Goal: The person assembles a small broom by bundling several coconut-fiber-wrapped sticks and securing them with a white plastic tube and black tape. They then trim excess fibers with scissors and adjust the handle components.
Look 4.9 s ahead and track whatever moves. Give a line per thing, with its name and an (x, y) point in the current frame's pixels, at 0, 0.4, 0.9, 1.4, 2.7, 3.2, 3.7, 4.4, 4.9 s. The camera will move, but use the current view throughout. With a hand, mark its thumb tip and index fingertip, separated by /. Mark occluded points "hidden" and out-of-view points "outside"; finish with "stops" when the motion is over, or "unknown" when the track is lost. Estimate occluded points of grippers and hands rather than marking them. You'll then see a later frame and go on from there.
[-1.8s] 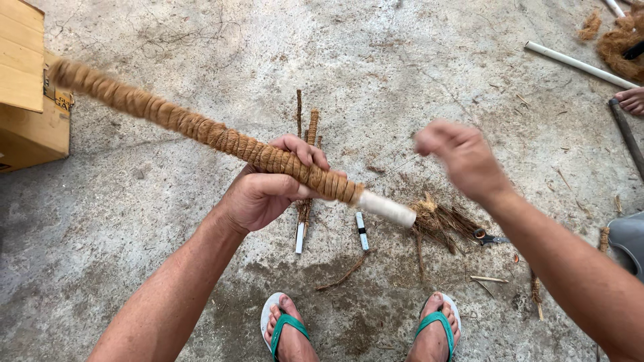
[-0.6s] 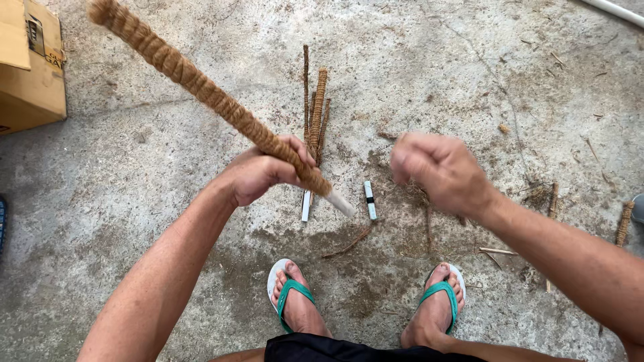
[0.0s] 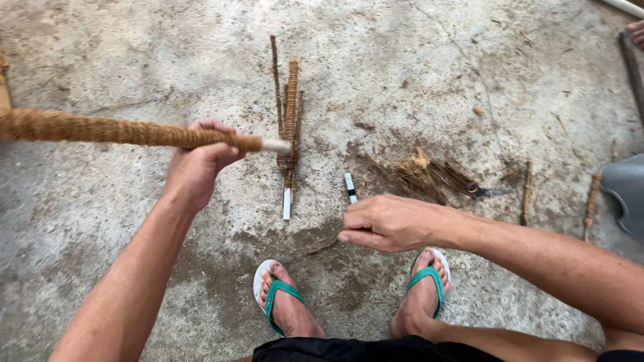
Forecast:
coconut-fiber-wrapped pole with white end: (146, 134) (181, 134) (213, 185) (220, 201) (225, 223) stops
left hand: (235, 154)/(227, 135) (243, 195)/(253, 163) (231, 208)/(229, 189) (218, 206)/(226, 206) (235, 230)/(213, 224) (286, 172)/(299, 169) (312, 175)/(312, 191) (320, 216)/(313, 198) (298, 182)/(273, 170)
right hand: (346, 233)/(367, 232) (400, 123)/(417, 144) (353, 196)/(374, 199) (329, 219)/(349, 215) (322, 174)/(344, 184) (316, 176)/(333, 174) (357, 136)/(361, 149) (478, 168)/(478, 167) (473, 194)/(483, 191)

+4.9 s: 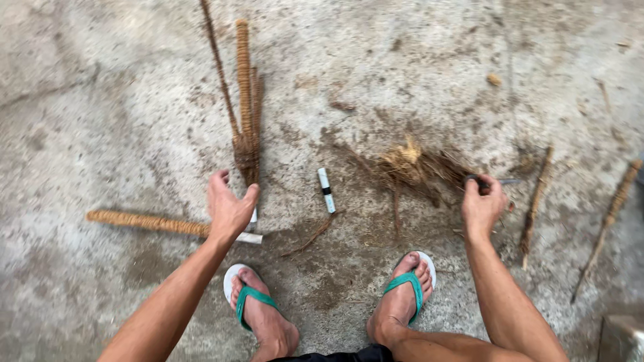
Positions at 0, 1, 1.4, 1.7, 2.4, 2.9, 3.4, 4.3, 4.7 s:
bundle of fiber-wrapped sticks: (245, 121) (245, 121) (245, 121) (245, 121) (245, 121) (236, 128) (231, 131) stops
scissors: (489, 183) (451, 180) (337, 209) (319, 225) (291, 208) (299, 209) (293, 202) (277, 188) (273, 178)
left hand: (254, 187)/(222, 170) (241, 185)/(236, 169) (242, 186)/(241, 176) (239, 185)/(242, 185) (243, 185)/(221, 169) (255, 170)/(235, 163) (248, 164)/(244, 161) (251, 164)/(246, 162) (244, 161)/(246, 163)
right hand: (472, 181)/(485, 178) (443, 190)/(450, 185) (344, 226)/(337, 200) (315, 251)/(306, 226) (287, 233)/(281, 196) (298, 228)/(289, 202) (291, 219)/(282, 198) (281, 187)/(266, 195) (276, 170)/(262, 184)

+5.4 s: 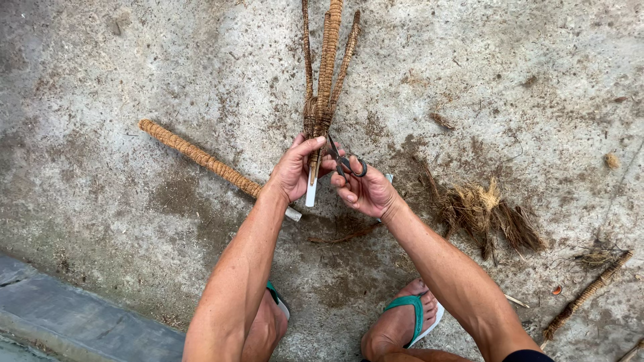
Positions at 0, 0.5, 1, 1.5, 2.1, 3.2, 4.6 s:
bundle of fiber-wrapped sticks: (322, 102) (322, 103) (323, 101) (323, 99) (325, 100) (288, 183) (288, 183)
scissors: (340, 160) (339, 161) (340, 160) (430, 135) (422, 153) stops
short gray tube with black band: (388, 180) (388, 180) (388, 180) (388, 180) (389, 195) outside outside
left hand: (320, 138)/(320, 134) (321, 138)/(319, 135) (324, 138)/(320, 134) (320, 137)/(307, 134) (331, 151)/(303, 141) outside/(386, 352) outside
right hand: (357, 155)/(328, 164) (357, 156)/(326, 165) (356, 157)/(326, 162) (409, 157)/(426, 136) (387, 190)/(400, 187) (513, 349)/(467, 269) outside/(273, 337)

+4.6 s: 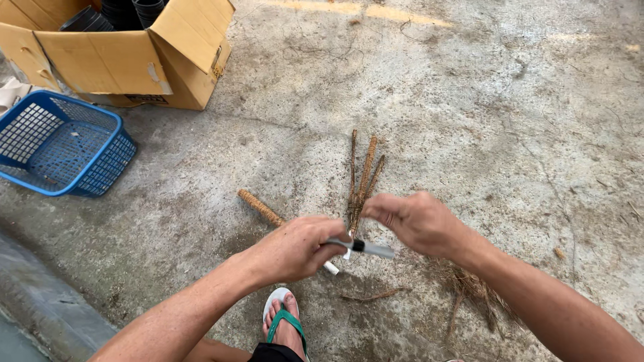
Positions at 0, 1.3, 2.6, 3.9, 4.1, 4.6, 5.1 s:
short gray tube with black band: (358, 245) (348, 202) (357, 207) (392, 192) (390, 191) (395, 193) (376, 211)
left hand: (343, 252)/(340, 245) (346, 226)/(354, 208) (350, 235)/(345, 221) (363, 221)/(373, 206) (361, 219)/(371, 200) (366, 222)/(369, 215) (371, 242)/(369, 231)
right hand: (371, 216)/(366, 223) (361, 234)/(363, 241) (365, 233)/(362, 224) (382, 217)/(367, 199) (378, 220)/(369, 212) (377, 226)/(381, 216) (377, 240)/(374, 228)

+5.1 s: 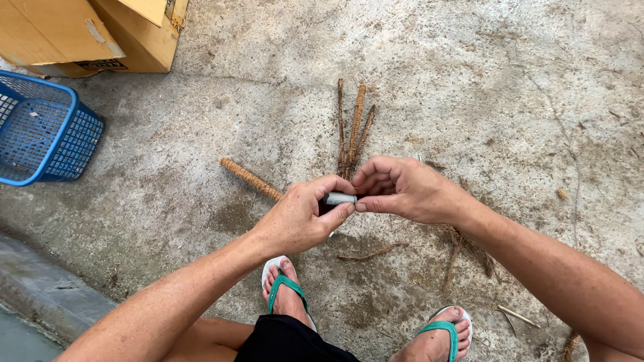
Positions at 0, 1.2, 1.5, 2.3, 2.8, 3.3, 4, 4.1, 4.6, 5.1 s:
short gray tube with black band: (330, 199) (355, 181) (357, 184) (349, 184) (344, 185) (345, 183) (348, 180) (348, 180) (352, 189) (363, 165)
left hand: (353, 210)/(351, 197) (352, 193)/(352, 182) (350, 191)/(355, 185) (339, 180)/(343, 184) (335, 181)/(340, 183) (342, 190)/(344, 186) (321, 170)/(355, 183) (321, 167)/(352, 189) (340, 183)/(344, 195) (335, 164)/(348, 184)
right hand: (360, 207)/(357, 192) (366, 185)/(359, 172) (367, 191)/(364, 176) (371, 190)/(353, 154) (365, 195)/(362, 188) (360, 200)/(357, 199) (358, 190)/(361, 196) (359, 190)/(362, 195) (360, 199)/(360, 177) (370, 170)/(362, 159)

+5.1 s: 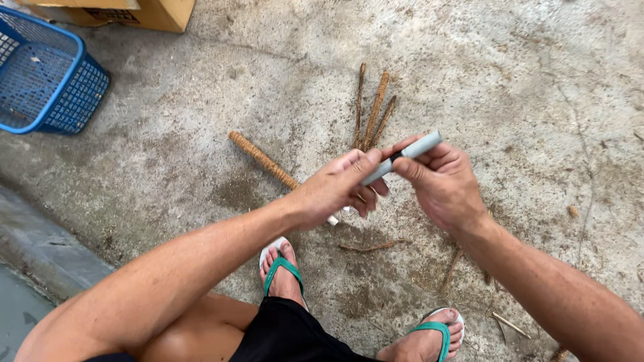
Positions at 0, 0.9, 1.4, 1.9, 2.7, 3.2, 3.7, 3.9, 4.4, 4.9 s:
short gray tube with black band: (396, 159) (382, 194) (368, 184) (329, 213) (466, 123) (506, 142) (485, 148) (494, 142) (488, 147) (476, 152)
left hand: (368, 155)/(375, 176) (335, 204)/(333, 206) (337, 187)/(335, 192) (337, 166)/(337, 172) (354, 136)/(374, 120) (419, 115)/(420, 108) (448, 118)/(449, 119) (461, 130)/(458, 127) (443, 142)/(453, 125) (438, 151)/(448, 136)
right hand: (405, 166)/(398, 153) (378, 193)/(375, 192) (367, 182)/(363, 180) (328, 216)/(323, 210) (465, 126)/(451, 114) (511, 149)/(493, 127) (486, 160)/(477, 124) (491, 156)/(506, 87) (479, 165)/(489, 111) (467, 167)/(474, 124)

